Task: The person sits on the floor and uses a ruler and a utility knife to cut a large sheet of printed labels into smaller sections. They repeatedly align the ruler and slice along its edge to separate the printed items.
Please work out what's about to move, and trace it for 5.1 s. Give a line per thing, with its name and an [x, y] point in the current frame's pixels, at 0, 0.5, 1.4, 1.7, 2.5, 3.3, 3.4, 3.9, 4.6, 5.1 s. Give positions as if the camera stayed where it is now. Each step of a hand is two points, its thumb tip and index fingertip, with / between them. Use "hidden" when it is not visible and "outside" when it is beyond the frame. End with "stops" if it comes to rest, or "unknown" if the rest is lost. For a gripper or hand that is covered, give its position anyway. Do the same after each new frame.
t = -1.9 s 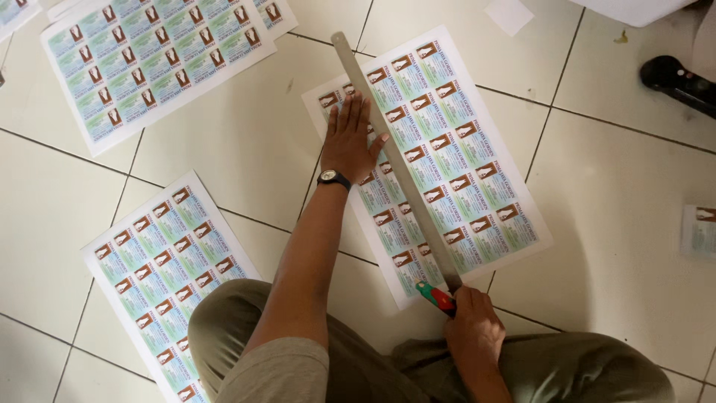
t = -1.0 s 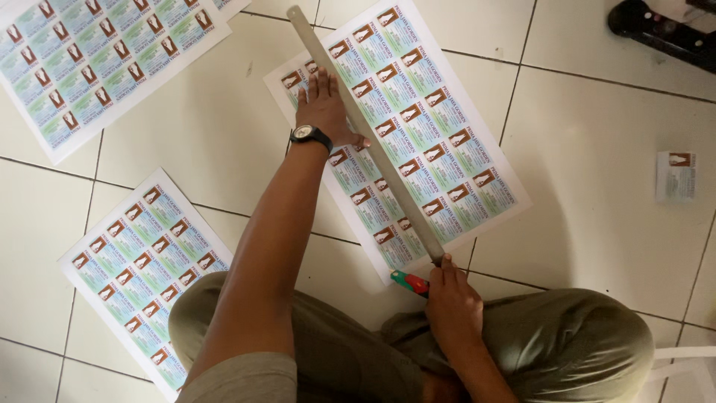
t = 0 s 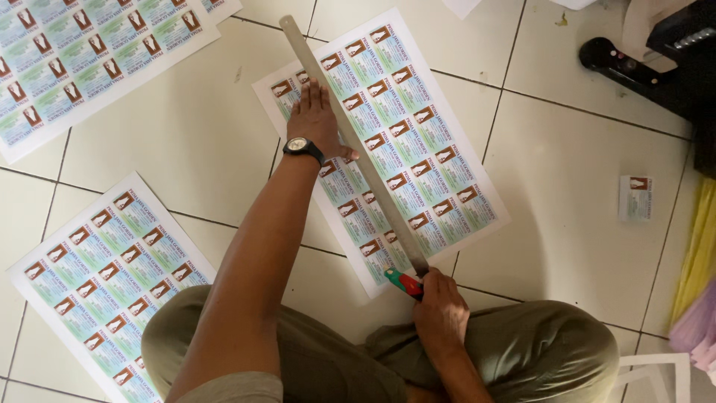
long metal ruler: [356, 146] [359, 151] [368, 169] [367, 168] [365, 164] stops
red and green utility knife: [409, 285] [417, 282] [332, 67] [328, 70] [322, 75] [355, 142] [362, 155] [404, 224] [435, 271] [440, 279]
right hand: [437, 297]/[429, 280] [427, 294]/[429, 288] [332, 76]/[329, 54] [331, 78]/[326, 57] [330, 86]/[324, 64] [367, 160]/[357, 134] [374, 174]/[365, 148] [411, 244]/[406, 209] [450, 303]/[440, 264] [457, 310]/[444, 272]

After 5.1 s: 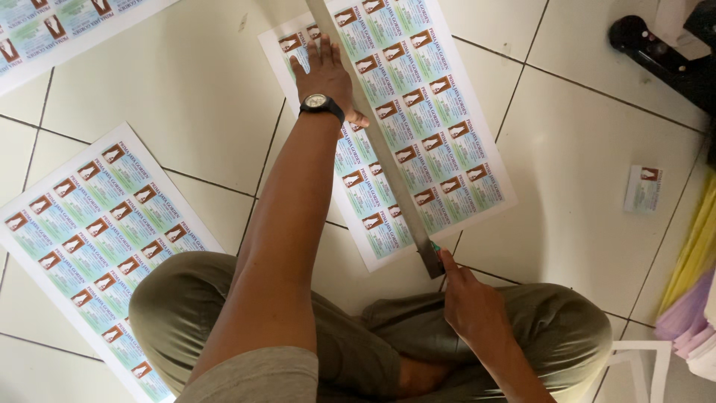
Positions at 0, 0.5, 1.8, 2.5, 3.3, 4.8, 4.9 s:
red and green utility knife: [441, 257] [442, 259] [422, 246] [410, 256] [408, 262] stops
left hand: [367, 128]/[332, 42] [369, 128]/[334, 43] [355, 175]/[325, 108] [359, 170]/[336, 102] [361, 166]/[340, 98] [334, 52]/[324, 19] [334, 53]/[323, 19]
right hand: [455, 289]/[445, 251] [453, 287]/[446, 252] [420, 267]/[435, 253] [409, 268]/[421, 261] [414, 273]/[425, 269] [420, 287]/[422, 266] [419, 284]/[422, 266]

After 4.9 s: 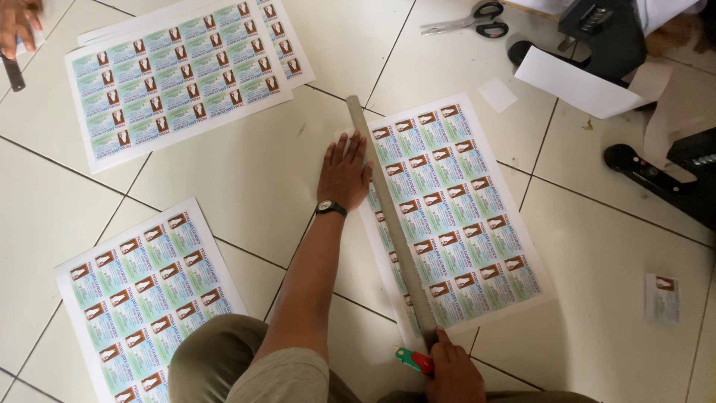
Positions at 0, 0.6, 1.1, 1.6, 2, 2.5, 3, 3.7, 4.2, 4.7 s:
long metal ruler: [393, 221] [388, 209] [387, 205] [391, 211] stops
right hand: [432, 382]/[436, 361] [445, 378]/[441, 368] [444, 375]/[440, 366] [443, 377]/[440, 356] [438, 378]/[442, 348] [439, 375]/[441, 354] [439, 384]/[443, 342] [443, 380]/[441, 348] [441, 381]/[439, 358] [443, 372]/[442, 347]

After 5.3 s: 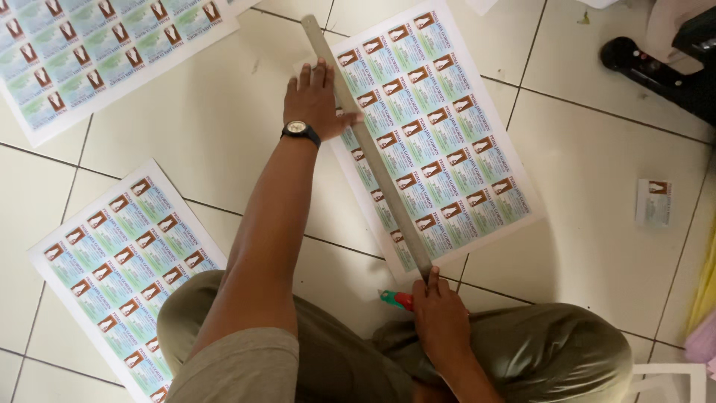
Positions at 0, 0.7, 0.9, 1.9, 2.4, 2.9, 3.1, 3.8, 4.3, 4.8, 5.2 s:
long metal ruler: [369, 149] [374, 158] [374, 160] [383, 179] [380, 177] [380, 176] [379, 174] [377, 167] stops
red and green utility knife: [403, 300] [401, 297] [401, 297] [356, 65] [344, 68] [340, 69] [336, 68] [348, 99] [376, 160] [410, 225] [433, 270]
left hand: [363, 115]/[329, 63] [370, 156]/[348, 121] [367, 164]/[349, 119] [370, 161]/[341, 95] stops
right hand: [425, 301]/[423, 294] [426, 300]/[423, 292] [425, 300]/[423, 287] [350, 78]/[357, 59] [346, 75]/[342, 53] [348, 78]/[341, 55] [345, 86]/[336, 58] [361, 118]/[349, 91] [391, 180]/[379, 151] [419, 257]/[414, 214] [456, 305]/[437, 261]

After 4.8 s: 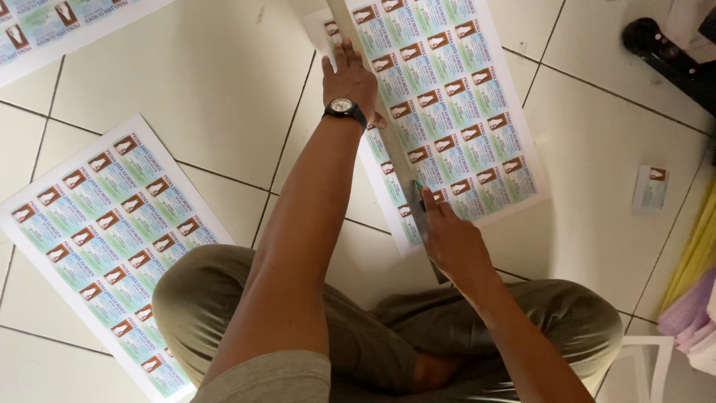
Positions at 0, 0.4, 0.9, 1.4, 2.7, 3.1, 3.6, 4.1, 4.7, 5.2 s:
long metal ruler: [386, 132] [387, 135] [385, 134] [387, 134] [395, 141] [391, 143] [467, 224] [482, 217] [531, 156] [526, 175]
red and green utility knife: [422, 199] [440, 245] [445, 263] [444, 262] [440, 231] [448, 225] [524, 320] [539, 314] [555, 300] [558, 300]
printed label sheet: [432, 113] [432, 113] [432, 113] [432, 113] [432, 113] [432, 113] [446, 131] [402, 126] [400, 144] [413, 162]
left hand: [382, 129]/[357, 63] [382, 130]/[356, 57] [380, 131]/[356, 58] [382, 129]/[357, 61] [393, 199]/[362, 154] [416, 236]/[376, 191] [440, 268]/[440, 222] [349, 198]/[337, 169] [327, 190]/[311, 153] [363, 247]/[351, 161]
right hand: [430, 232]/[427, 188] [461, 280]/[445, 237] [457, 289]/[448, 252] [454, 286]/[448, 253] [432, 258]/[444, 246] [441, 256]/[445, 241] [491, 325]/[509, 310] [500, 317]/[526, 309] [510, 310]/[536, 299] [516, 306]/[537, 299]

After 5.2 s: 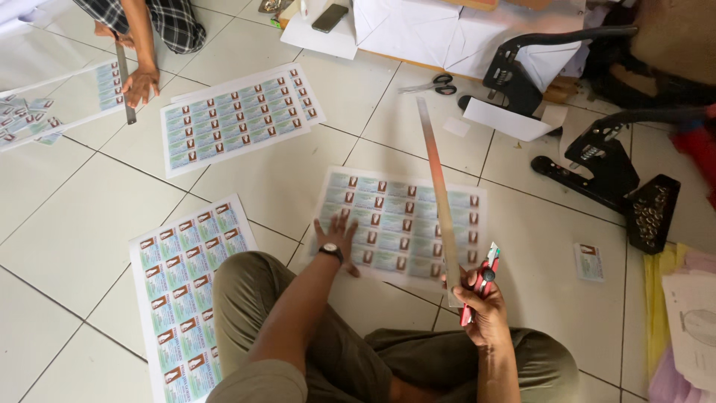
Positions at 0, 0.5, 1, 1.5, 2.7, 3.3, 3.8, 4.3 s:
long metal ruler: [440, 196] [434, 197] [399, 207] [395, 213] [389, 206] stops
red and green utility knife: [482, 284] [477, 284] [443, 280] [434, 273] [417, 282] [416, 281] [416, 284] [418, 288]
printed label sheet: [398, 228] [377, 221] [355, 224] stops
left hand: [358, 279]/[355, 220] [391, 277]/[365, 223] [324, 251]/[343, 225] [350, 238]/[351, 234] [351, 278]/[338, 223] [347, 276]/[338, 222] [377, 203]/[364, 177] [383, 171]/[369, 154]
right hand: [455, 291]/[469, 287] [450, 292]/[466, 285] [422, 290]/[435, 283] [409, 288]/[427, 279] [415, 301]/[427, 290] [422, 294]/[427, 289] [417, 298]/[426, 290] [427, 299]/[429, 286]

